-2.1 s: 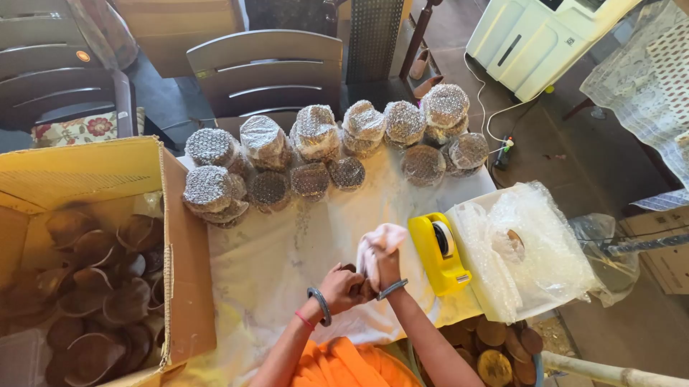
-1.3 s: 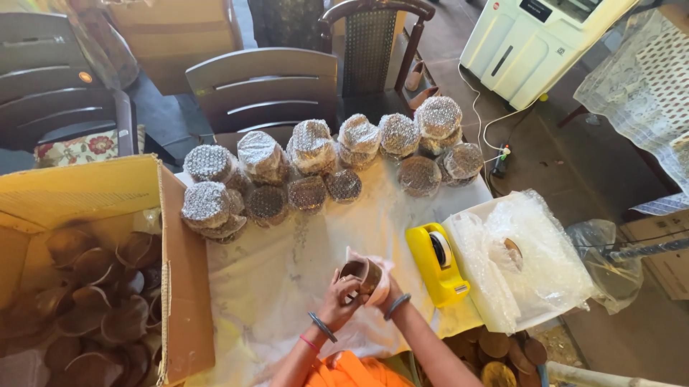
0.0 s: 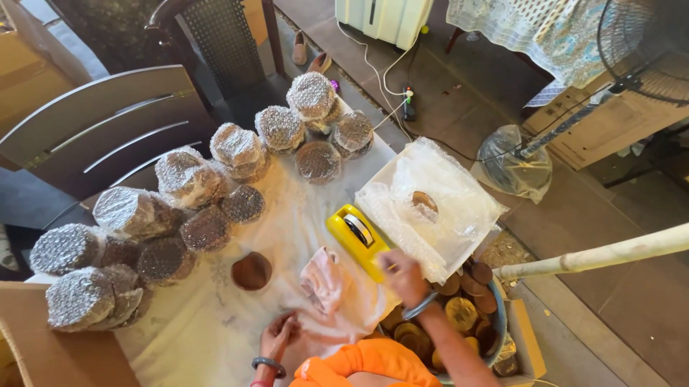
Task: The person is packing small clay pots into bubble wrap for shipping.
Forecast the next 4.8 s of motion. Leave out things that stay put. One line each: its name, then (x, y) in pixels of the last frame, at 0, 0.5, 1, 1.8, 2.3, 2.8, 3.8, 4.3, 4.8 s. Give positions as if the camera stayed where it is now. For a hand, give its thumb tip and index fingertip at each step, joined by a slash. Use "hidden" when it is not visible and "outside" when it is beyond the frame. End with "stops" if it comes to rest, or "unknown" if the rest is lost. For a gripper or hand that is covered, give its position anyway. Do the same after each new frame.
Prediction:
pale pink cloth: (322, 282) (322, 282) (322, 282) (322, 282) (322, 282) (322, 282) (332, 251) (306, 269) (300, 263)
round brown clay lid: hidden hidden hidden hidden hidden (324, 307) (306, 267) (299, 272) (299, 271)
left hand: (292, 316)/(295, 311) (290, 302)/(296, 298) (281, 317)/(287, 313) (281, 313)/(287, 309) (280, 311)/(286, 308) (290, 297)/(308, 296) (308, 286)/(285, 260) (309, 286)/(292, 264) (308, 287)/(282, 254)
right hand: (379, 260)/(378, 255) (392, 242)/(393, 240) (456, 335)/(458, 336) (410, 334)/(415, 325) (437, 328)/(441, 316) (329, 303)/(327, 290) (342, 254)/(334, 244) (306, 282)/(302, 267) (297, 276)/(294, 264)

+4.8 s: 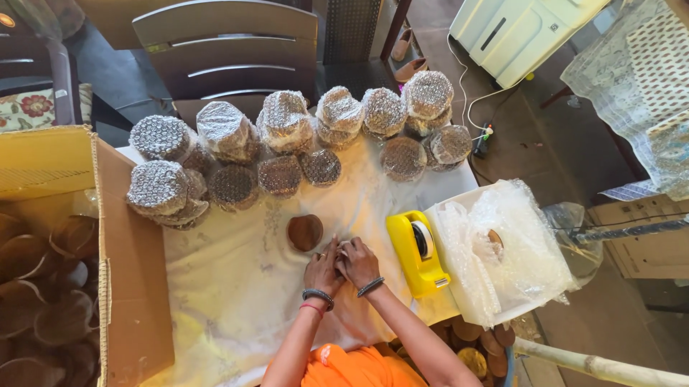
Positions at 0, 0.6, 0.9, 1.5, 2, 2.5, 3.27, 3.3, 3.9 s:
pale pink cloth: (344, 249) (345, 250) (348, 250) (362, 274) (351, 260) (358, 266) (351, 262) (352, 264) (357, 248)
right hand: (339, 261)/(341, 248) (338, 264)/(339, 254) (343, 255)/(342, 249) (353, 278)/(349, 269) (346, 266)/(341, 257) (351, 271)/(345, 264) (347, 266)/(342, 258) (348, 268)/(343, 260) (354, 256)/(349, 248)

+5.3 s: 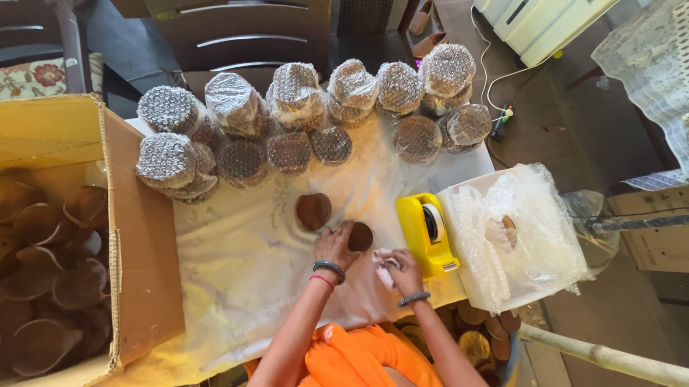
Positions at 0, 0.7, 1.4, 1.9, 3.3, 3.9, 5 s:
pale pink cloth: (384, 269) (357, 245) (353, 227) (355, 245) (327, 261) (323, 235) (334, 243)
round brown clay lid: (358, 236) (358, 226) (342, 234) (343, 233) (320, 232) hidden (326, 249)
left hand: (360, 254)/(351, 217) (343, 223)/(364, 224) (333, 226)/(352, 221) (327, 223)/(345, 221) (306, 220)/(327, 209) (313, 228)/(334, 225) (315, 232)/(333, 228)
right hand: (386, 262)/(382, 255) (356, 248)/(356, 239) (359, 221)/(360, 213) (359, 225)/(364, 218) (335, 260)/(330, 245) (331, 264)/(327, 240) (334, 252)/(328, 242)

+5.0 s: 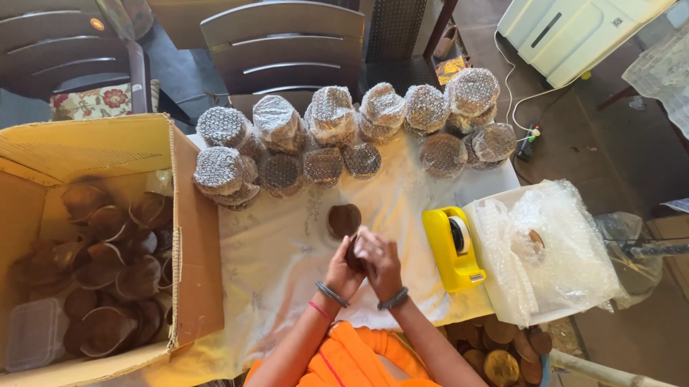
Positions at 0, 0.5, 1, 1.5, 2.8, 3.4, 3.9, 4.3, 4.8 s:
pale pink cloth: (363, 246) (367, 243) (364, 235) (351, 236) (385, 250) (369, 229) (370, 219) (375, 255) (382, 252)
round brown clay lid: (354, 254) (354, 248) (357, 252) (356, 258) (359, 251) (357, 241) (360, 245) (359, 237) (370, 229)
left hand: (344, 237)/(361, 234) (340, 233)/(360, 224) (345, 231)/(366, 223) (365, 255)/(363, 251) (341, 226)/(361, 231) (345, 229)/(362, 216) (347, 232)/(364, 222) (341, 228)/(352, 219) (356, 236)/(367, 233)
right hand: (362, 255)/(357, 244) (364, 251)/(359, 239) (363, 250)/(360, 234) (357, 246)/(353, 234) (373, 249)/(377, 238) (367, 246)/(365, 228) (370, 234)/(368, 211) (375, 242)/(373, 235) (384, 238)/(383, 235)

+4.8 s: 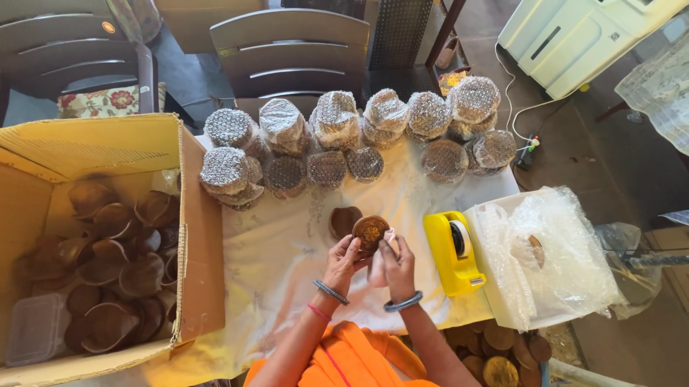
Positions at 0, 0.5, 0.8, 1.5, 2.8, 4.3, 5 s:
pale pink cloth: (382, 256) (388, 238) (353, 263) (350, 264) (364, 258) (366, 240) (349, 234)
round brown clay lid: (370, 233) (364, 242) (358, 241) (355, 243) (351, 245) (348, 240) hidden
left hand: (357, 239)/(367, 237) (347, 229)/(369, 222) (340, 230)/(360, 222) (336, 231)/(357, 219) (341, 232)/(349, 223) (334, 227)/(348, 223) (338, 232)/(364, 224)
right hand: (384, 242)/(383, 239) (386, 237)/(388, 231) (356, 270)/(351, 257) (350, 272)/(349, 257) (362, 252)/(365, 236) (364, 232)/(360, 229) (347, 247)/(344, 224)

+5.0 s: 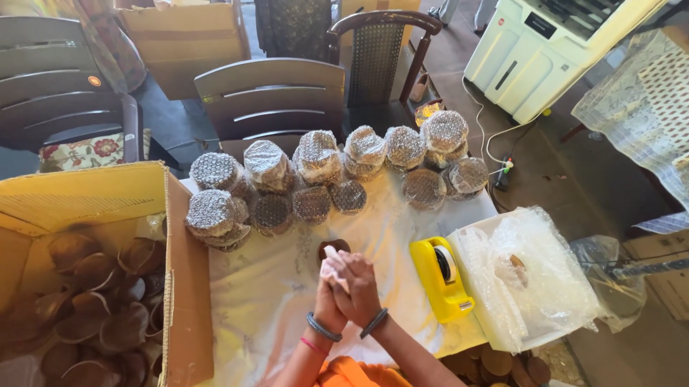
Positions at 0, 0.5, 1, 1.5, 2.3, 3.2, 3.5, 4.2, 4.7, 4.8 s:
pale pink cloth: (334, 267) (329, 270) (357, 268) (362, 264) (363, 273) (354, 271) (343, 268) (367, 264) (346, 255) (356, 255)
round brown clay lid: hidden hidden hidden (349, 276) (345, 277) (349, 293) hidden hidden hidden hidden
left hand: (325, 265)/(350, 255) (322, 268)/(344, 255) (345, 269)/(354, 259) (342, 272)/(354, 261) (333, 270)/(352, 265) (336, 275)/(356, 282) (333, 273)/(350, 266) (374, 290)/(367, 262) (336, 274)/(347, 261) (346, 277)/(349, 258)
right hand: (333, 280)/(328, 257) (331, 284)/(323, 265) (356, 268)/(357, 261) (354, 269)/(361, 257) (361, 281)/(364, 269) (354, 281)/(352, 270) (356, 270)/(358, 260) (373, 275)/(363, 273) (343, 268)/(342, 253) (352, 264)/(349, 254)

